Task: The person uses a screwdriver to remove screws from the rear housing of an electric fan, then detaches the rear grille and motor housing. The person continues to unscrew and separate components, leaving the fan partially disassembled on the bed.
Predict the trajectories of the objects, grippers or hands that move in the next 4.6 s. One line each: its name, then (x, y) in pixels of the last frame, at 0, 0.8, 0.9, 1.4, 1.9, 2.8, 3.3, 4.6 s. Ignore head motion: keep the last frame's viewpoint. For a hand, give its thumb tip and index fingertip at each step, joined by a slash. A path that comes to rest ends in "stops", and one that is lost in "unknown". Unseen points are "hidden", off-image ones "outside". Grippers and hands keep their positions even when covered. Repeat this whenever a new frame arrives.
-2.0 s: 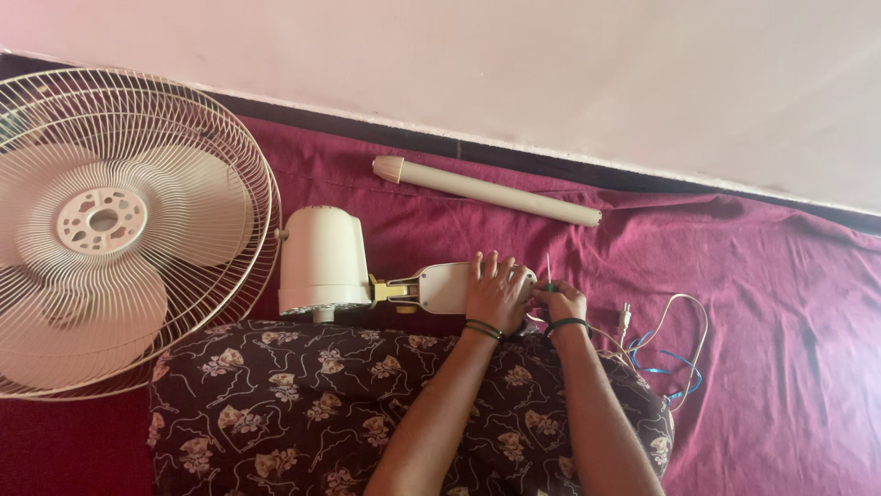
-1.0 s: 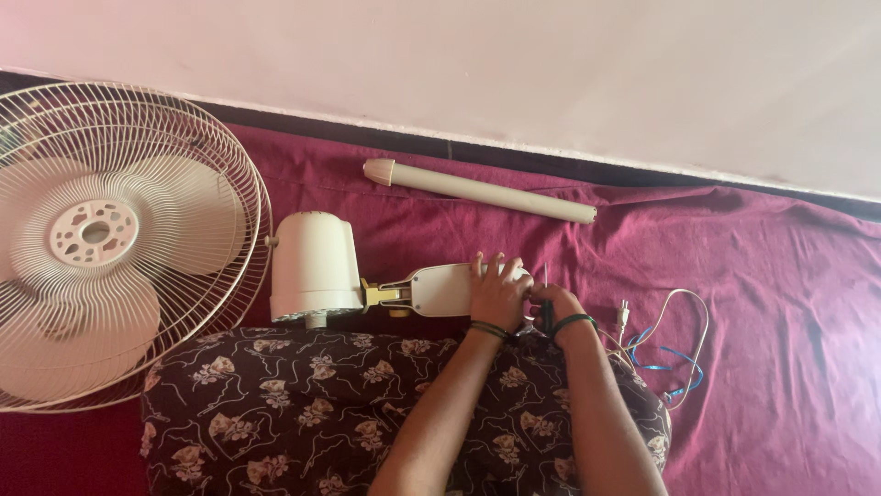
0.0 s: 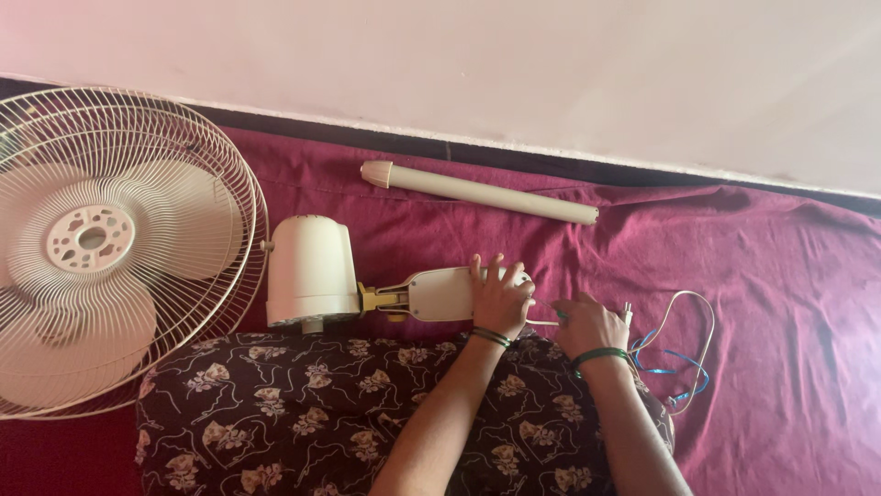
green-handled screwdriver: (563, 316) hidden hidden hidden (553, 304) (553, 298) stops
right hand: (568, 322)/(554, 307) (567, 318)/(548, 302) (562, 316)/(547, 303) (544, 301)/(545, 303) (565, 318)/(561, 299) (564, 301)/(573, 299) (555, 300)/(570, 270) (554, 294)/(574, 279)

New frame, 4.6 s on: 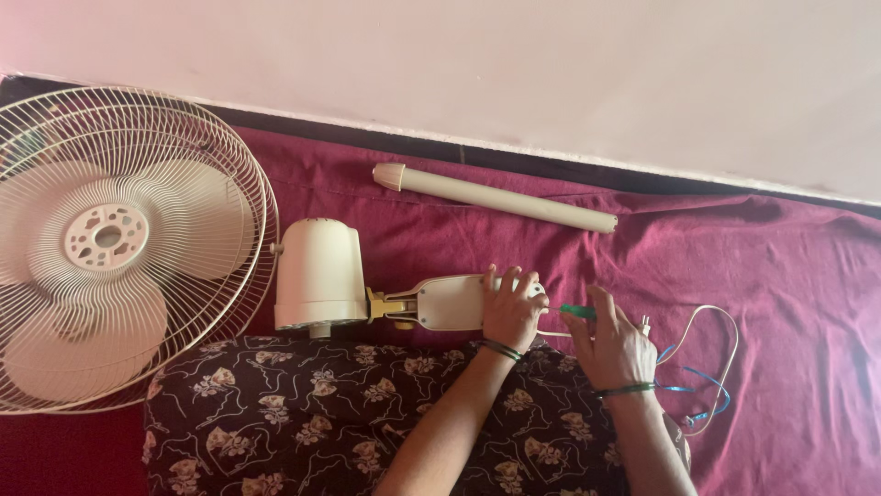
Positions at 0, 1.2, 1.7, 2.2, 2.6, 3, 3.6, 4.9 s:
right hand: (571, 313)/(593, 297) (569, 313)/(593, 287) (576, 309)/(594, 312) (578, 303)/(599, 319) (581, 310)/(584, 306) (572, 305)/(588, 313) (576, 307)/(591, 306) (574, 305)/(592, 297)

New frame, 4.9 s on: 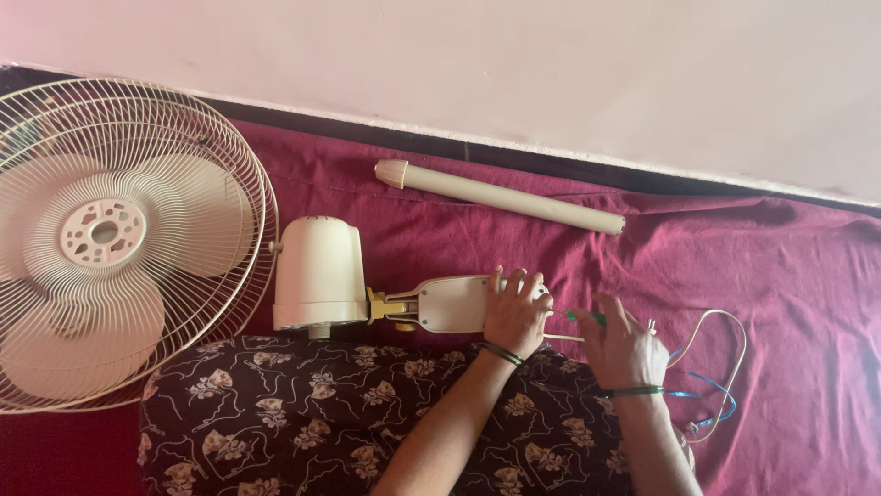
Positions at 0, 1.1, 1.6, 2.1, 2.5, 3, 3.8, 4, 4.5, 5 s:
right hand: (580, 311)/(599, 303) (584, 307)/(602, 323) (588, 314)/(597, 314) (576, 319)/(593, 300) (584, 306)/(595, 314) (587, 309)/(602, 315) (583, 308)/(597, 315) (582, 319)/(597, 297) (580, 313)/(596, 319) (580, 312)/(598, 324)

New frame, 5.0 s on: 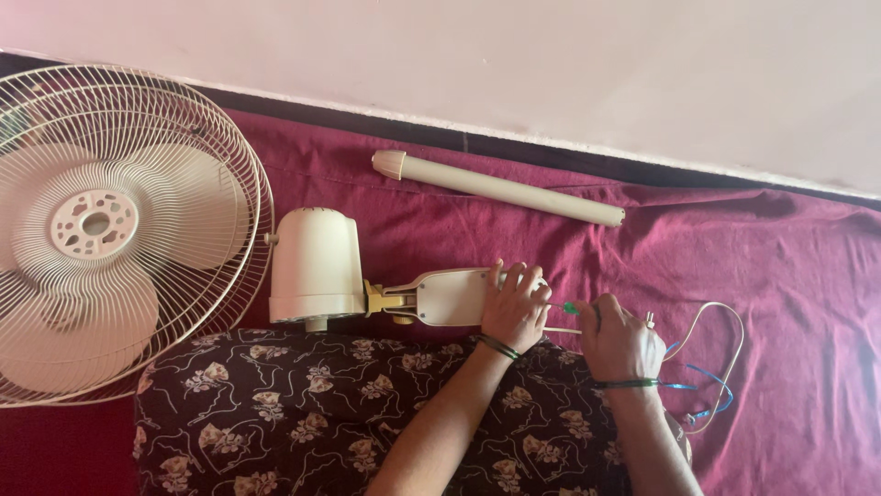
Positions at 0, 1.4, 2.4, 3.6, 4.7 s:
right hand: (580, 303)/(598, 316) (571, 304)/(592, 311) (570, 311)/(578, 304) (569, 316)/(587, 314) (572, 328)/(572, 311)

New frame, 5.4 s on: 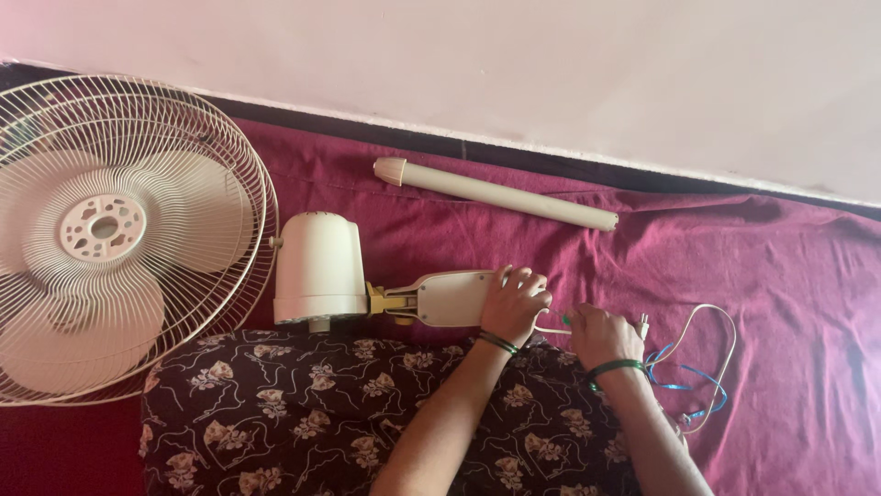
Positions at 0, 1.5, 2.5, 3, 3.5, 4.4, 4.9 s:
green-handled screwdriver: (569, 321) (571, 314) (577, 318) (574, 318) (581, 321) (585, 337) (581, 329)
right hand: (569, 309)/(574, 314) (573, 307)/(581, 312) (581, 311)/(575, 313) (585, 328)/(579, 316) (582, 324)/(585, 315) (583, 322)/(569, 328) (586, 334)/(583, 328)

